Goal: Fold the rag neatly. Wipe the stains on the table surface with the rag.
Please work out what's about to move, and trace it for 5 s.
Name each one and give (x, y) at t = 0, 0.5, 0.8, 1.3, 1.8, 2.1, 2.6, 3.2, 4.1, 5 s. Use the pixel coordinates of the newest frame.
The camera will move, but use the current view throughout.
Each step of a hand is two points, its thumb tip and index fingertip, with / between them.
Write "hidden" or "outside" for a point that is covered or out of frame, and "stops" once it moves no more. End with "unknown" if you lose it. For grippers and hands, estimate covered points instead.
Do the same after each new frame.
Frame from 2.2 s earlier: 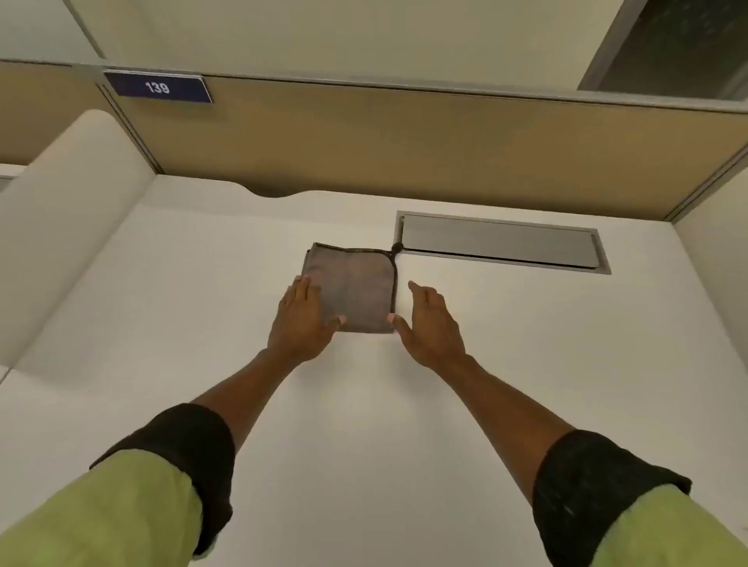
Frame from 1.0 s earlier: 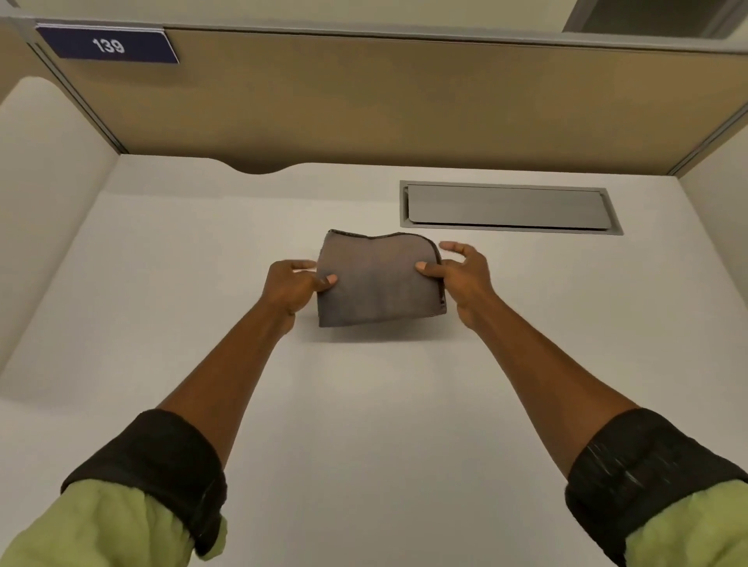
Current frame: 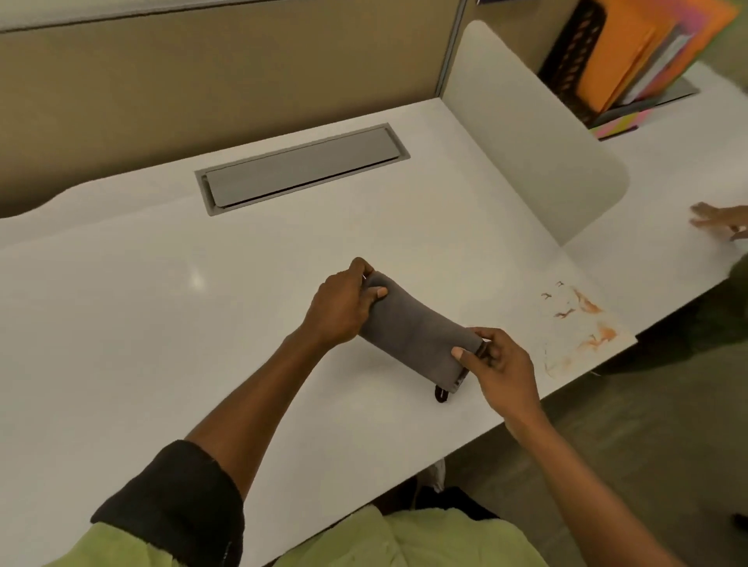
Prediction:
gray rag with black trim: (418, 332) (496, 358) (507, 359) (495, 344) (509, 355) (506, 366) (495, 324) (510, 340) (464, 405) (526, 348)
left hand: (379, 283)/(369, 280) (479, 306)/(473, 300) (481, 309)/(462, 286) (453, 369)/(431, 334) (451, 367)/(430, 335) (444, 365)/(431, 334) (422, 370)/(412, 337) (417, 373)/(409, 339) (419, 373)/(388, 343) (432, 379)/(390, 347)
right hand: (454, 350)/(466, 333) (519, 380)/(532, 388) (527, 381)/(541, 361) (470, 345)/(466, 309) (484, 353)/(488, 313) (484, 378)/(486, 332) (478, 323)/(476, 281) (491, 335)/(493, 295) (447, 416)/(436, 374) (510, 340)/(517, 299)

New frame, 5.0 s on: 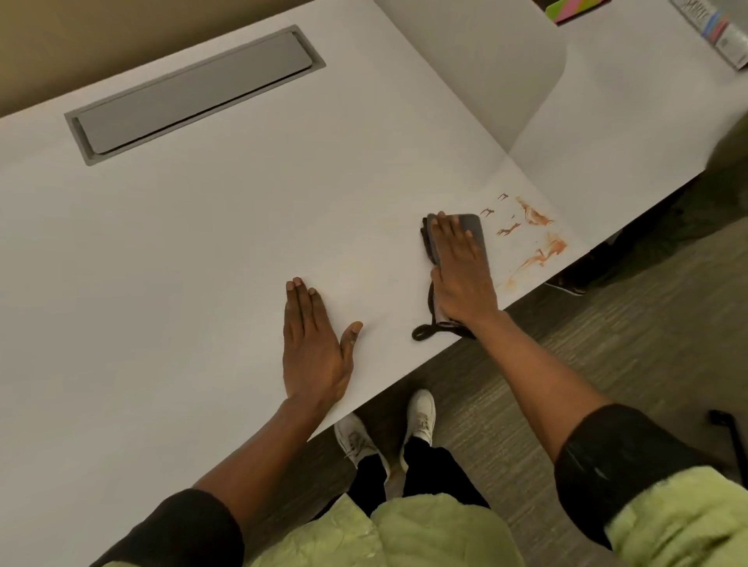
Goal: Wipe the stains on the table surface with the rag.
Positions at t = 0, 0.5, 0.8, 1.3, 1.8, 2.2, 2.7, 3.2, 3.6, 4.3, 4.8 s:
gray rag with black trim: (457, 271) (473, 268) (465, 313) (475, 282) (486, 250) (496, 247) (465, 246) (451, 253) (478, 236) (493, 238) (510, 227)
left hand: (352, 319)/(306, 289) (417, 305)/(386, 273) (413, 303)/(385, 273) (415, 302)/(388, 272) (413, 302)/(388, 273) (413, 302)/(387, 273) (413, 302)/(390, 272) (412, 302)/(389, 273) (406, 304)/(388, 272) stops
right hand: (441, 265)/(443, 217) (458, 268)/(455, 223) (453, 320)/(441, 275) (458, 291)/(454, 237) (465, 254)/(464, 201) (480, 249)/(469, 201) (454, 253)/(435, 207) (441, 259)/(421, 217) (463, 245)/(453, 197) (479, 249)/(480, 195) (489, 234)/(501, 181)

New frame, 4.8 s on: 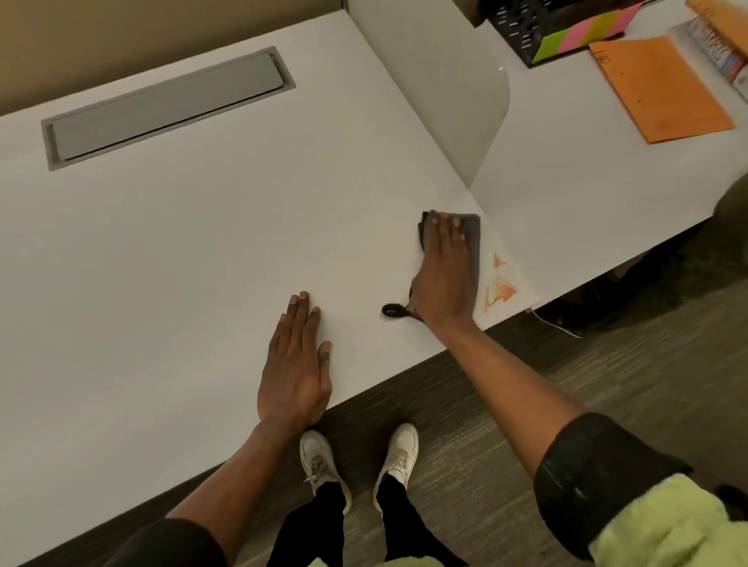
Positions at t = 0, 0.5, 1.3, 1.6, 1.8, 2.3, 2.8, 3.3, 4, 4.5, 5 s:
gray rag with black trim: (450, 267) (462, 252) (417, 321) (474, 264) (454, 277) (482, 262) (446, 294) (448, 318) (505, 293) (522, 314) (505, 349)
right hand: (429, 272)/(442, 217) (455, 250)/(457, 202) (410, 326)/(394, 279) (475, 260)/(469, 213) (435, 286)/(439, 229) (471, 268)/(470, 216) (449, 301)/(432, 254) (448, 330)/(431, 283) (505, 297)/(497, 254) (522, 317)/(513, 278) (499, 350)/(485, 303)

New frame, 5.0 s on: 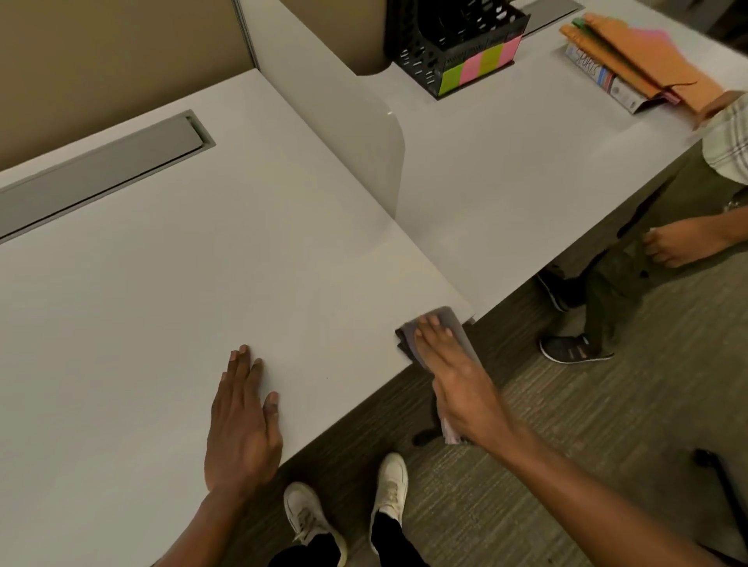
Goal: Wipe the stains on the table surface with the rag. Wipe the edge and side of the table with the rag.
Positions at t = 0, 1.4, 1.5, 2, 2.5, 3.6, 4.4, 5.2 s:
gray rag with black trim: (446, 367) (397, 286) (384, 340) (445, 306) (427, 314) (404, 383) (392, 405) (418, 380)
left hand: (269, 392)/(254, 358) (271, 392)/(255, 358) (271, 393)/(255, 358) (269, 393)/(255, 358) (270, 392)/(255, 359) (271, 393)/(255, 359) (354, 328)/(331, 307) (382, 319)/(343, 284)
right hand: (443, 369)/(420, 326) (390, 290)/(376, 244) (365, 380)/(354, 305) (438, 306)/(429, 267) (420, 318)/(405, 278) (401, 388)/(417, 350) (400, 396)/(436, 371) (420, 372)/(457, 349)

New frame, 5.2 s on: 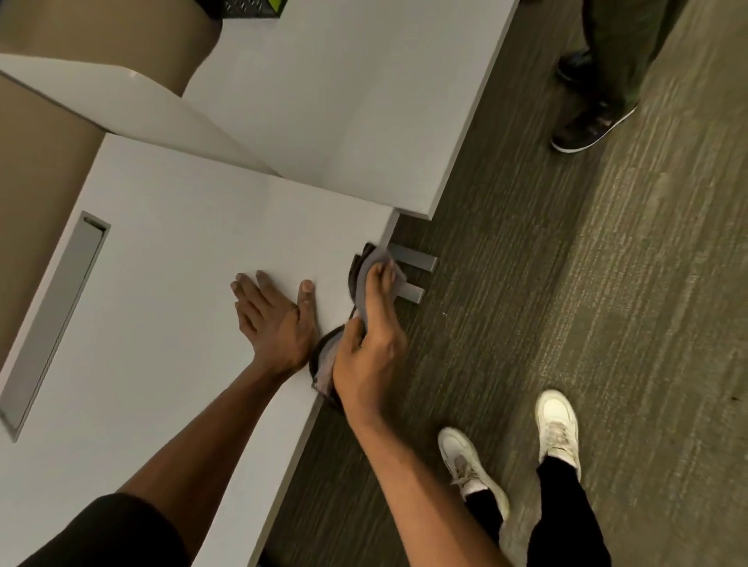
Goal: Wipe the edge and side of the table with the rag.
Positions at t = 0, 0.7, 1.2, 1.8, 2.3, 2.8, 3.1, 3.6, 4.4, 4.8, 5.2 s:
gray rag with black trim: (358, 325) (355, 337) (353, 335) (370, 338) (375, 317) (371, 335) (382, 285) (486, 232) (429, 217) (392, 204) (395, 207)
left hand: (306, 283)/(256, 273) (307, 283)/(257, 273) (306, 283)/(256, 274) (307, 285)/(257, 273) (307, 283)/(259, 273) (306, 282)/(259, 272) (305, 283)/(256, 270) (322, 265)/(275, 286) (309, 258)/(280, 288) (313, 253)/(281, 283) (307, 245)/(280, 284)
right hand: (357, 315)/(381, 265) (361, 323)/(380, 271) (356, 325)/(374, 274) (371, 326)/(377, 273) (380, 281)/(388, 241) (372, 301)/(376, 259) (387, 251)/(385, 214) (474, 201)/(453, 182) (417, 203)/(385, 179) (376, 183)/(344, 175) (379, 188)/(347, 179)

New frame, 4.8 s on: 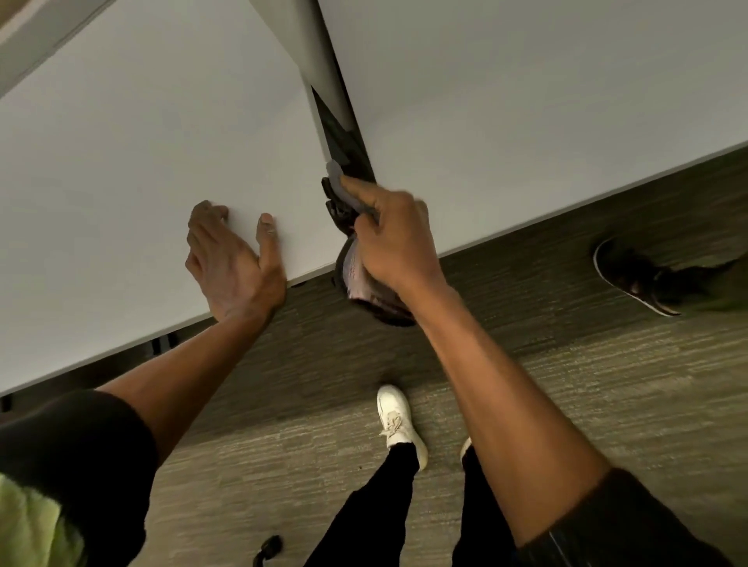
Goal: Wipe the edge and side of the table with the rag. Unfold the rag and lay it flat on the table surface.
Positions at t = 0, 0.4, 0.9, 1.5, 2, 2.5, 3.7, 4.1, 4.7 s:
gray rag with black trim: (359, 248) (358, 253) (366, 301) (333, 193) (332, 341) (307, 267) (109, 346) outside outside
left hand: (264, 217)/(225, 211) (258, 210)/(224, 211) (256, 208)/(224, 212) (252, 206)/(225, 212) (238, 210)/(220, 214) (154, 302)/(134, 268) (84, 290)/(118, 299) outside outside
right hand: (361, 217)/(345, 176) (360, 223)/(344, 183) (368, 267)/(353, 222) (336, 157)/(304, 135) (341, 324)/(329, 271) (284, 266)/(266, 211) (105, 302)/(67, 270) (10, 233)/outside outside

